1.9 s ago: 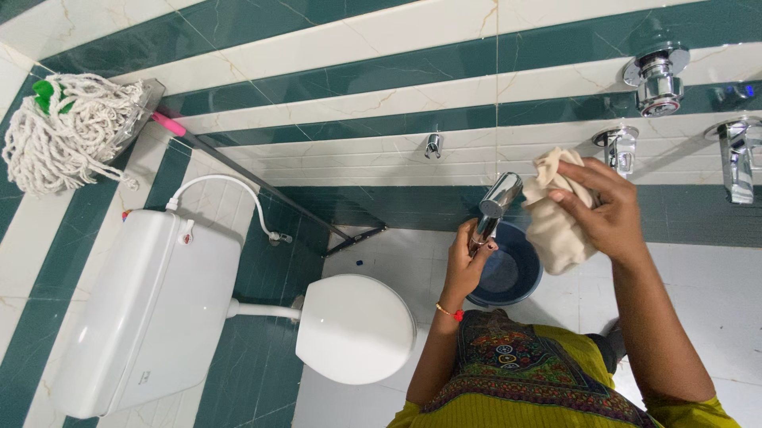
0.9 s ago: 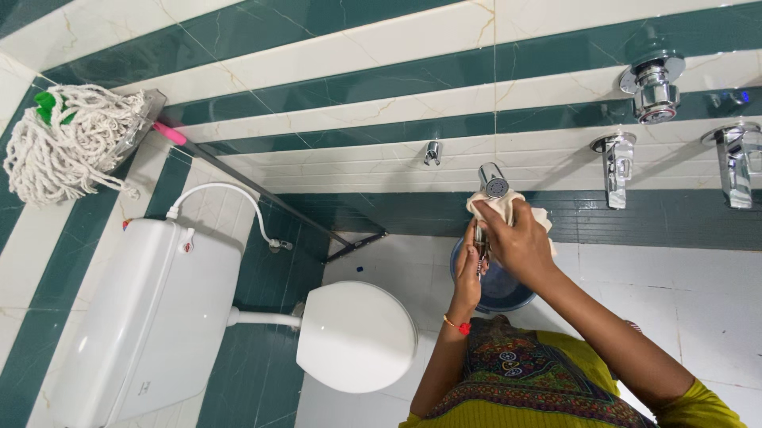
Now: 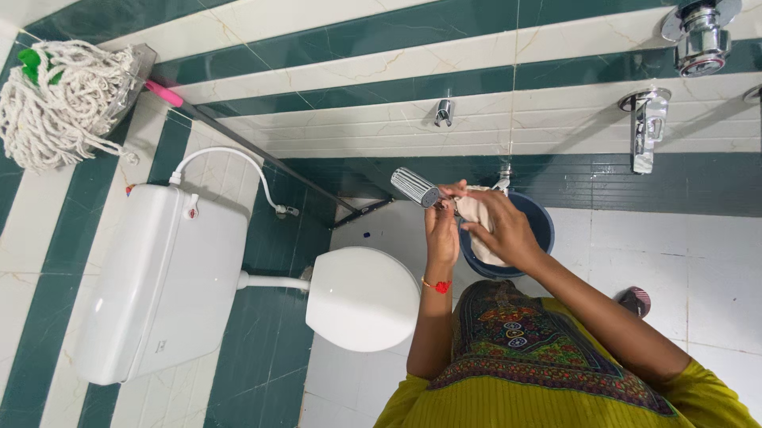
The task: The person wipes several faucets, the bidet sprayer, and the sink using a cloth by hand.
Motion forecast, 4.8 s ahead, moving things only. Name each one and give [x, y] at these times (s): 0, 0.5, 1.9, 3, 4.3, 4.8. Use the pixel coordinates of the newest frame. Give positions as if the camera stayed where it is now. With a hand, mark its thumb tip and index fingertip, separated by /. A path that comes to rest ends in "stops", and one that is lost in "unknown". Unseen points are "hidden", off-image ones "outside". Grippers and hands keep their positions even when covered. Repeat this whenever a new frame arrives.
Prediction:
chrome bidet sprayer: [429, 194] [420, 203] [331, 272] [411, 249] [387, 275] [392, 270]
cream cloth: [479, 224] [475, 251] [515, 240] [450, 147] [470, 145] [497, 136]
left hand: [450, 201]/[454, 194] [430, 213]/[439, 202] [342, 290]/[371, 282] [413, 256]/[423, 251] [393, 280]/[407, 279] [398, 275]/[412, 274]
right hand: [468, 227]/[471, 200] [461, 240]/[459, 204] [498, 231]/[486, 222] [465, 118]/[463, 101] [457, 113]/[469, 118] [456, 113]/[466, 115]

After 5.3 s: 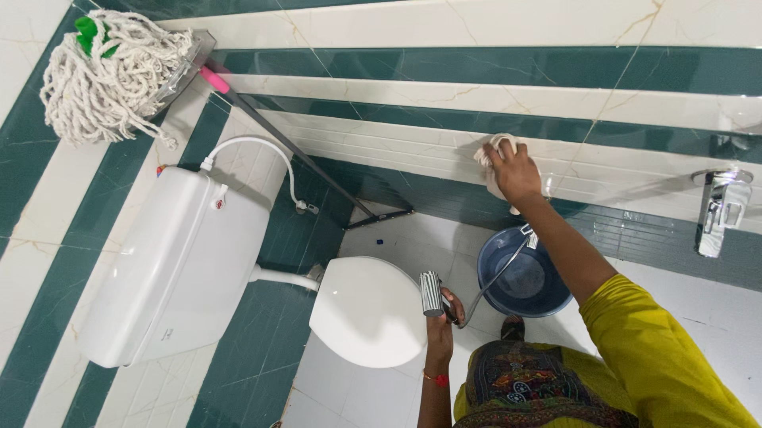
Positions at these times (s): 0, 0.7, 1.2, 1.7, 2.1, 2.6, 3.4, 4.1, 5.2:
chrome bidet sprayer: [436, 297] [503, 255] [486, 270] [504, 253] [510, 238] [520, 231] [501, 272] [493, 272] [520, 288]
cream cloth: [498, 166] [525, 254] [520, 308] [532, 296] [530, 293] [540, 273] [544, 285] [549, 303] [567, 297]
left hand: [440, 310]/[451, 299] [502, 264]/[510, 252] [478, 271]/[496, 265] [510, 275]/[516, 258] [503, 267]/[514, 244] [515, 288]/[515, 240] [526, 274]/[521, 245] [508, 279]/[505, 232] [511, 306]/[532, 241]
right hand: [498, 170]/[490, 147] [519, 248]/[511, 232] [522, 267]/[509, 254] [525, 277]/[533, 254] [525, 271]/[531, 258] [514, 252]/[529, 233] [501, 282]/[513, 268] [533, 290]/[532, 268] [517, 296]/[520, 270]

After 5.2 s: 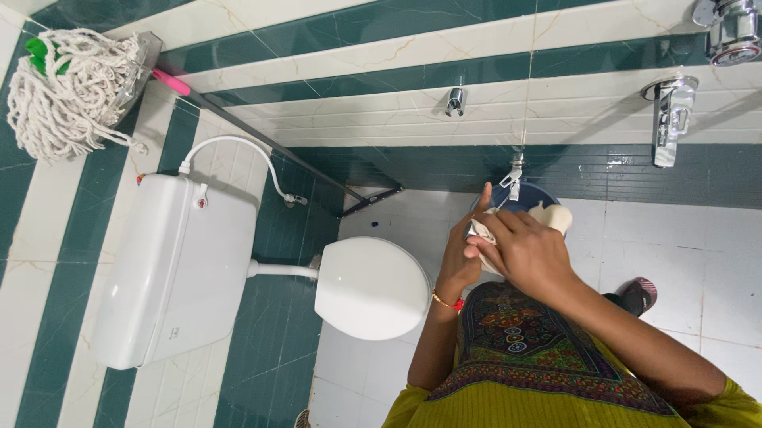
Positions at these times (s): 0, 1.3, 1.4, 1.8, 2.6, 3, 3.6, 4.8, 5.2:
chrome bidet sprayer: [476, 232] [483, 235] [489, 228] [495, 208] [489, 198] [497, 197] [495, 194] [465, 200] [448, 199]
cream cloth: [522, 232] [511, 250] [516, 248] [512, 235] [500, 246] [510, 250] [503, 249] [504, 244] [499, 259]
left hand: [465, 249]/[486, 186] [457, 246]/[482, 180] [467, 246]/[483, 187] [477, 238]/[501, 209] [471, 223]/[489, 214] [477, 234]/[495, 236] [475, 232]/[497, 237] [460, 202]/[477, 189] [437, 196]/[457, 187]
right hand: [474, 240]/[476, 215] [482, 253]/[493, 220] [487, 244]/[501, 213] [493, 223]/[513, 191] [471, 222]/[492, 206] [487, 213]/[489, 208] [487, 218]/[490, 208] [468, 232]/[485, 214] [469, 247]/[479, 234]

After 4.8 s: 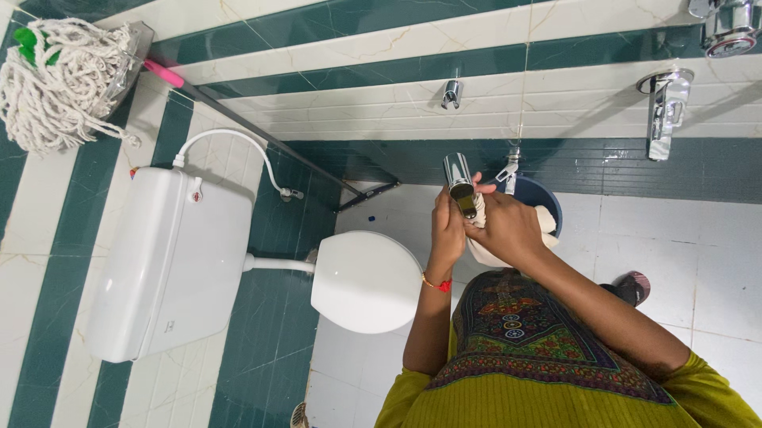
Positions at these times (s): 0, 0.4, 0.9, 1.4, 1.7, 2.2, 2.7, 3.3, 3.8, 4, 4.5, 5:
chrome bidet sprayer: [462, 190] [444, 190] [426, 188] [419, 190] [440, 184] [438, 202] [463, 217] [463, 210] [432, 197] [449, 190] [433, 105] [443, 113]
cream cloth: [500, 235] [495, 250] [514, 251] [477, 252] [506, 227] [540, 251] [479, 192] [486, 221] [475, 206] [488, 242] [540, 267] [562, 270]
left hand: [457, 192]/[475, 179] [434, 185]/[454, 177] [414, 186]/[434, 175] [410, 190]/[430, 181] [449, 199]/[454, 181] [422, 228]/[460, 200] [466, 219]/[483, 222] [438, 229]/[473, 213] [444, 214]/[441, 190] [452, 195]/[454, 186] [449, 118]/[431, 111] [460, 121]/[440, 122]
right hand: [464, 223]/[481, 206] [464, 238]/[475, 225] [481, 245]/[490, 232] [456, 240]/[464, 221] [470, 224]/[481, 209] [497, 252]/[493, 226] [458, 228]/[462, 191] [480, 201]/[473, 200] [457, 240]/[466, 210] [477, 241]/[480, 217] [529, 249]/[538, 237] [561, 241]/[576, 230]

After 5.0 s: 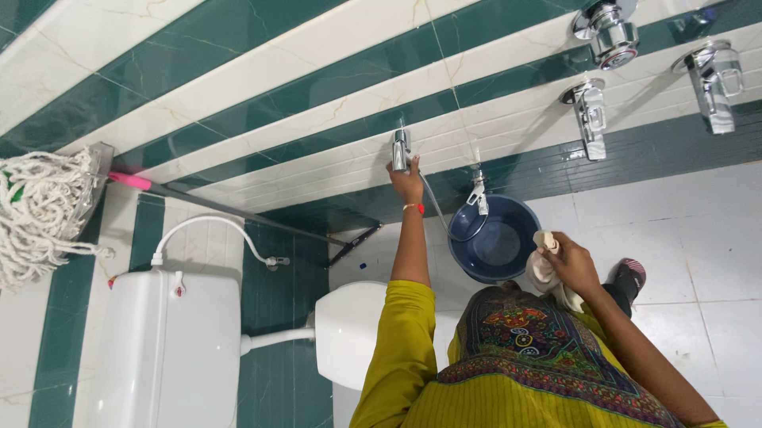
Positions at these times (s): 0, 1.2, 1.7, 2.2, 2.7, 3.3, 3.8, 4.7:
chrome bidet sprayer: [400, 155] [431, 153] stops
cream cloth: [549, 273] [652, 60] [557, 120] [571, 152] [658, 72] [586, 89] [561, 93] [573, 136]
left hand: [420, 155]/[403, 159] [471, 295]/[468, 303] [503, 289]/[498, 297] [542, 294]/[538, 302] [516, 305]/[513, 311] [566, 114]/[541, 95] [553, 96]/[555, 76] [558, 135]/[549, 118]
right hand: [541, 246]/[552, 232] [564, 69]/[572, 53] [606, 56]/[590, 56] [586, 79]/[551, 97] [566, 87]/[571, 74] [598, 124]/[601, 75] [561, 160]/[573, 105] [594, 133]/[589, 99]

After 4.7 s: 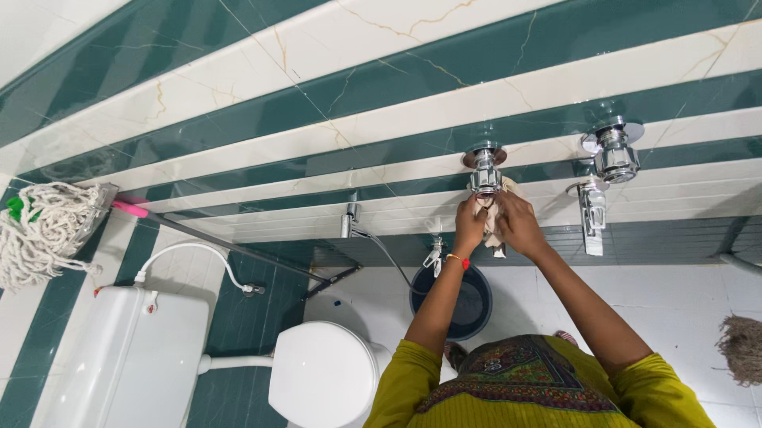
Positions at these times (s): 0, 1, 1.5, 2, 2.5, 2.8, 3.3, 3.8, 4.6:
cream cloth: [492, 216] [488, 244] [497, 261] [493, 276] [510, 288] [561, 223] [592, 167] [605, 207] [574, 189]
left hand: [485, 211]/[479, 194] [479, 255]/[479, 245] [493, 249]/[488, 238] [489, 255]/[488, 254] [505, 276]/[500, 261] [549, 243]/[533, 208] [577, 168]/[595, 142] [549, 196]/[545, 178] [549, 214]/[534, 192]
right hand: [503, 219]/[498, 190] [487, 272]/[479, 243] [494, 263]/[505, 233] [487, 269]/[504, 244] [506, 278]/[510, 253] [564, 232]/[569, 208] [590, 167]/[609, 154] [536, 181]/[548, 159] [571, 198]/[579, 166]

